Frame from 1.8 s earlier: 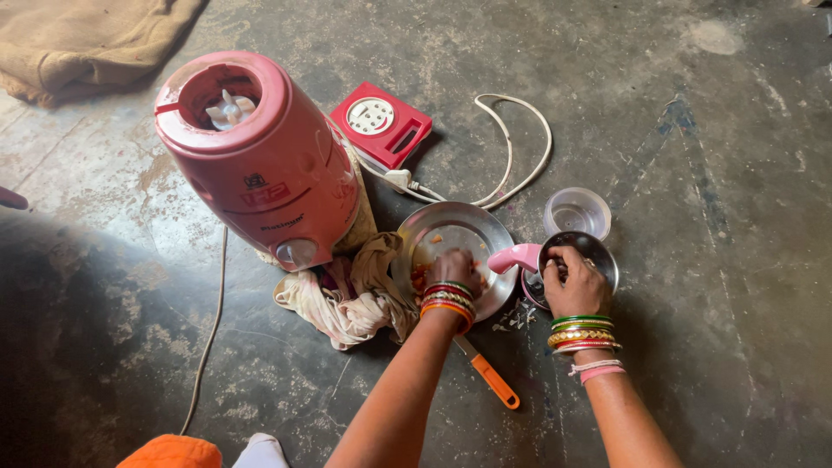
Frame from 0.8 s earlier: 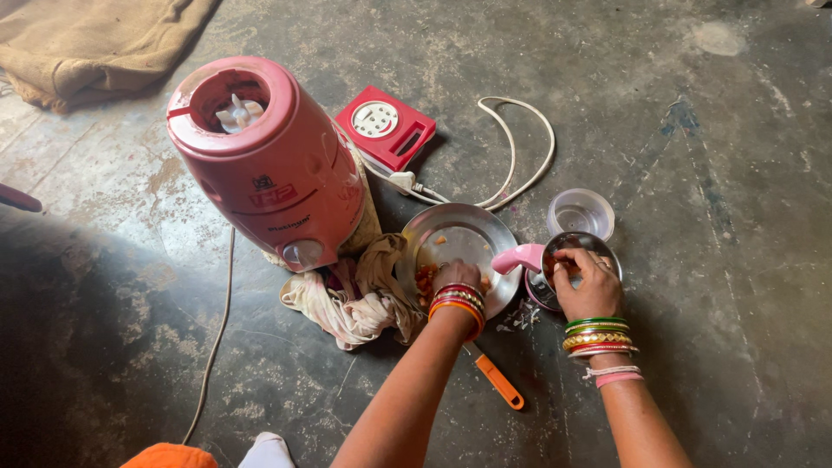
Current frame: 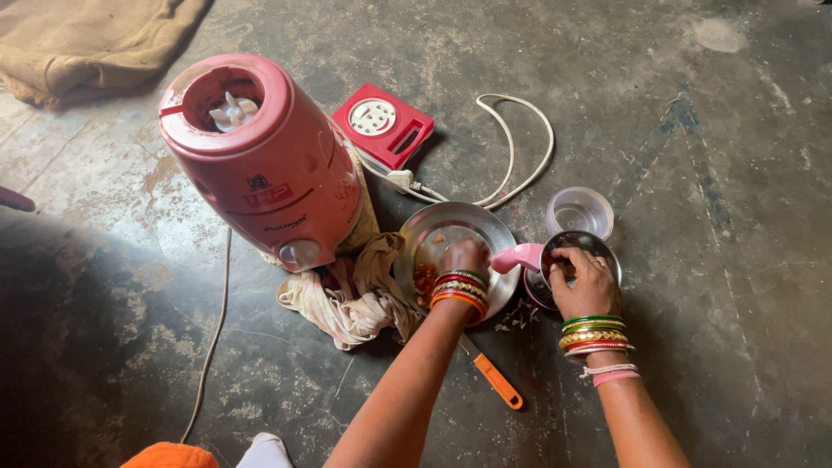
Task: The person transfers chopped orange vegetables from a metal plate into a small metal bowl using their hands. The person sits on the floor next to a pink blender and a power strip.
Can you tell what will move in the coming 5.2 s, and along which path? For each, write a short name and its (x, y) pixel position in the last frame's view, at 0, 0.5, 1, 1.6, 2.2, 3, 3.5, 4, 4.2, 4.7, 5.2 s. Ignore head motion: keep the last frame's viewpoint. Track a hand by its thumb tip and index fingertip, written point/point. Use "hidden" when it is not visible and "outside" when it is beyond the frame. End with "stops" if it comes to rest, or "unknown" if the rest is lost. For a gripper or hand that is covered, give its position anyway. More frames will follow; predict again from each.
chopped orange vegetables: (468, 255) (557, 254) (428, 281) (455, 271) (552, 244) (554, 246) (434, 282) (434, 282) (434, 282) (457, 264) (562, 245)
left hand: (481, 257)/(484, 257) (557, 253)/(564, 221) (479, 279)/(477, 278) (471, 280)/(472, 267) (556, 244)/(550, 221) (559, 242)/(550, 213) (522, 236)/(520, 212) (479, 279)/(475, 281) (488, 288)/(482, 288) (474, 268)/(473, 261) (566, 254)/(568, 237)
right hand: (555, 265)/(557, 254) (567, 264)/(565, 242) (555, 262)/(556, 251) (555, 263)/(555, 253) (554, 259)/(560, 232) (562, 259)/(567, 232) (568, 257)/(566, 245) (565, 259)/(562, 247) (565, 259)/(562, 248) (564, 258)/(562, 246) (575, 243)/(579, 226)

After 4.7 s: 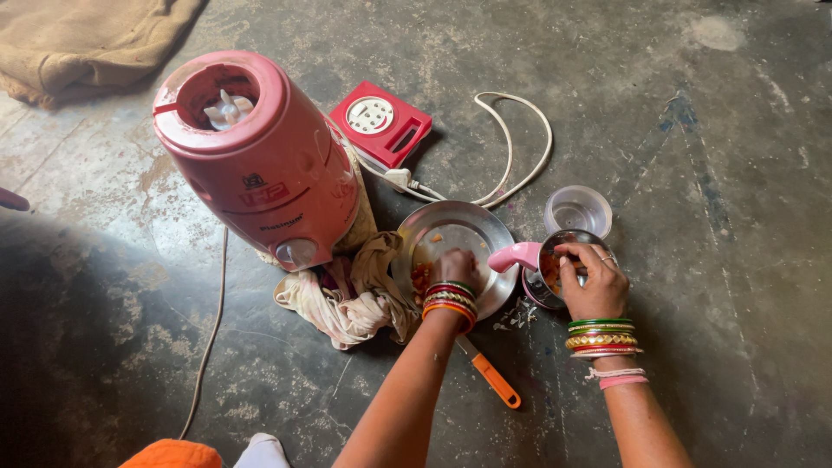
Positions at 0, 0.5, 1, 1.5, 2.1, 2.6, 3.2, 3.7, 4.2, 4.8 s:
chopped orange vegetables: (456, 265) (562, 246) (562, 251) (427, 283) (456, 269) (548, 243) (546, 245) (551, 252) (423, 284) (454, 274)
left hand: (474, 268)/(473, 262) (566, 255)/(568, 238) (570, 256)/(570, 248) (471, 274)/(472, 274) (470, 286)/(469, 277) (555, 240)/(547, 221) (547, 246)/(541, 213) (555, 243)/(544, 196) (469, 239)/(474, 232) (466, 281)/(464, 276)
right hand: (564, 259)/(562, 247) (575, 244)/(579, 227) (580, 252)/(579, 243) (575, 256)/(573, 246) (575, 255)/(572, 246) (556, 254)/(558, 231) (577, 256)/(577, 244) (560, 260)/(560, 234) (570, 257)/(567, 245) (570, 254)/(566, 242)

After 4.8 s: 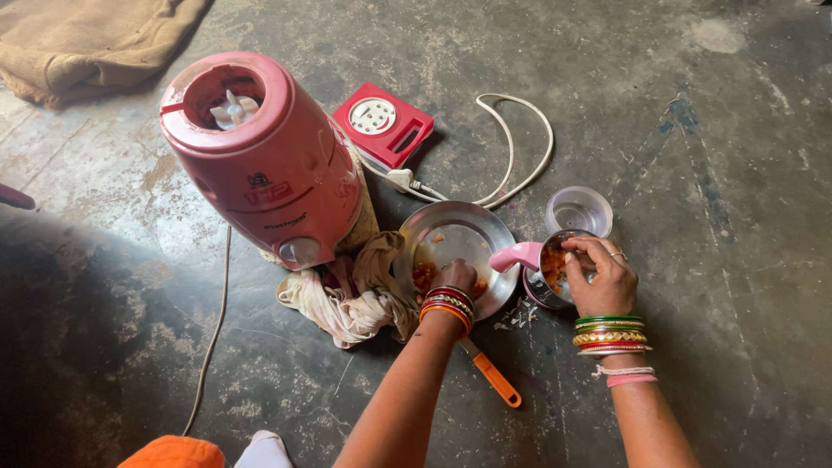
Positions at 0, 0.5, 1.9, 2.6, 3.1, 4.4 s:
chopped orange vegetables: (455, 274) (479, 240) (424, 282) (443, 270) (491, 243) (559, 254)
left hand: (468, 281)/(465, 276) (491, 236)/(491, 229) (481, 234)/(482, 220) (455, 280)/(460, 271) (492, 246)/(495, 238) (564, 258)/(559, 234)

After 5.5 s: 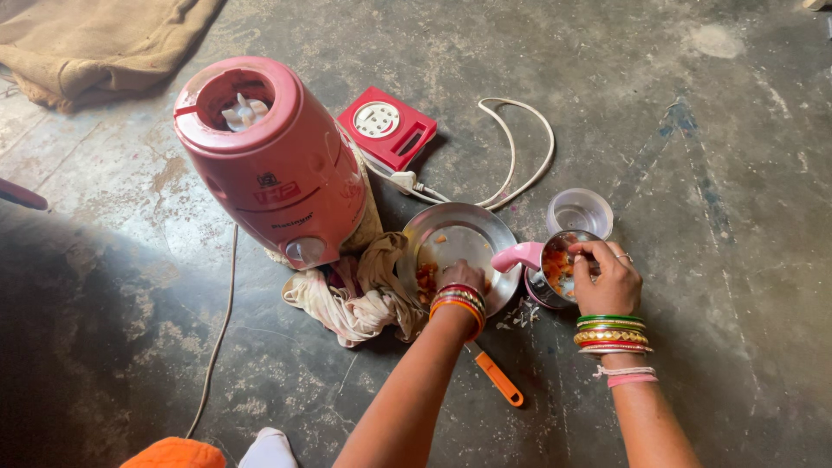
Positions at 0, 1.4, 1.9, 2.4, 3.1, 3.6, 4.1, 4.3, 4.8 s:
chopped orange vegetables: (429, 279) (543, 234) (506, 232) (536, 239) (541, 249) (546, 257) (546, 258) (546, 258) (554, 256)
left hand: (476, 284)/(474, 282) (556, 240)/(552, 233) (523, 237)/(518, 230) (547, 236)/(544, 239) (551, 246)/(549, 236) (552, 257)/(539, 232) (542, 246)/(538, 220) (546, 244)/(542, 217) (564, 256)/(561, 238)
right hand: (580, 256)/(577, 250) (563, 254)/(566, 242) (578, 260)/(583, 252) (555, 255)/(560, 246) (552, 253)/(548, 232) (556, 262)/(555, 249) (560, 263)/(550, 236) (562, 264)/(555, 239) (562, 261)/(566, 245)

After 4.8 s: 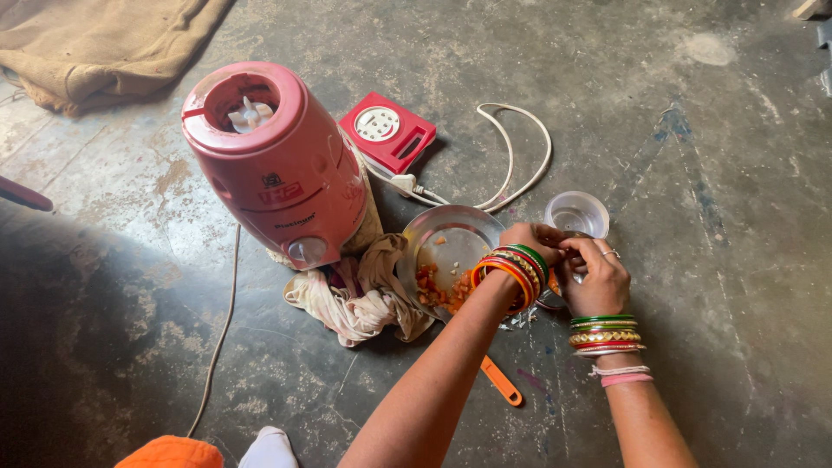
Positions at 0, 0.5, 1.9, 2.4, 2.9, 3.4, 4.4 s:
chopped orange vegetables: (554, 255) (553, 258) (453, 279) (454, 261) (552, 256) (474, 285) (460, 279)
left hand: (563, 254)/(561, 237) (564, 258)/(553, 248) (463, 278)/(464, 278) (472, 261)/(475, 259) (552, 251)/(557, 219) (462, 265)/(468, 256) (472, 277)/(471, 278)

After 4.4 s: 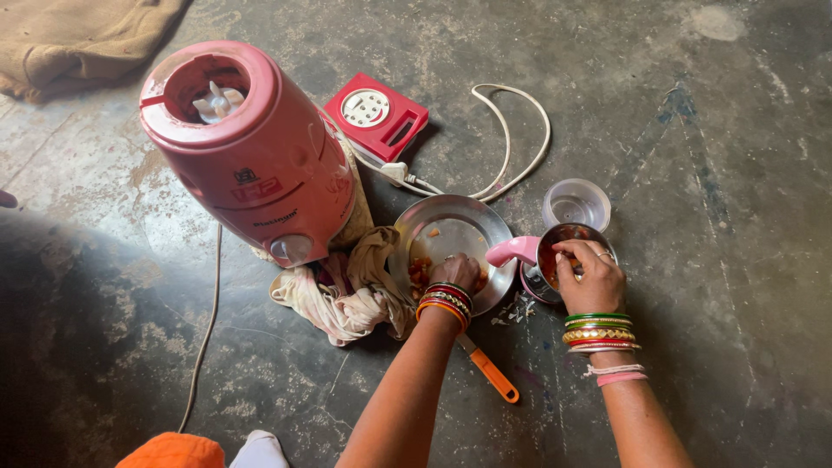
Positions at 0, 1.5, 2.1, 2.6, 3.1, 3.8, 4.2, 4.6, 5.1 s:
chopped orange vegetables: (455, 273) (561, 244) (425, 273) (457, 266) (506, 226) (525, 228) (425, 275) stops
left hand: (467, 271)/(466, 272) (575, 235)/(563, 231) (484, 278)/(482, 276) (475, 278)/(471, 271) (515, 222)/(510, 216) (539, 231)/(533, 220) (534, 221)/(532, 203) (474, 277)/(477, 273) (481, 290)/(474, 279)
right hand: (560, 254)/(558, 245) (578, 247)/(576, 216) (565, 254)/(564, 241) (565, 252)/(563, 241) (554, 251)/(558, 229) (567, 252)/(572, 231) (569, 242)/(565, 231) (564, 253)/(560, 243) (560, 257)/(556, 249)

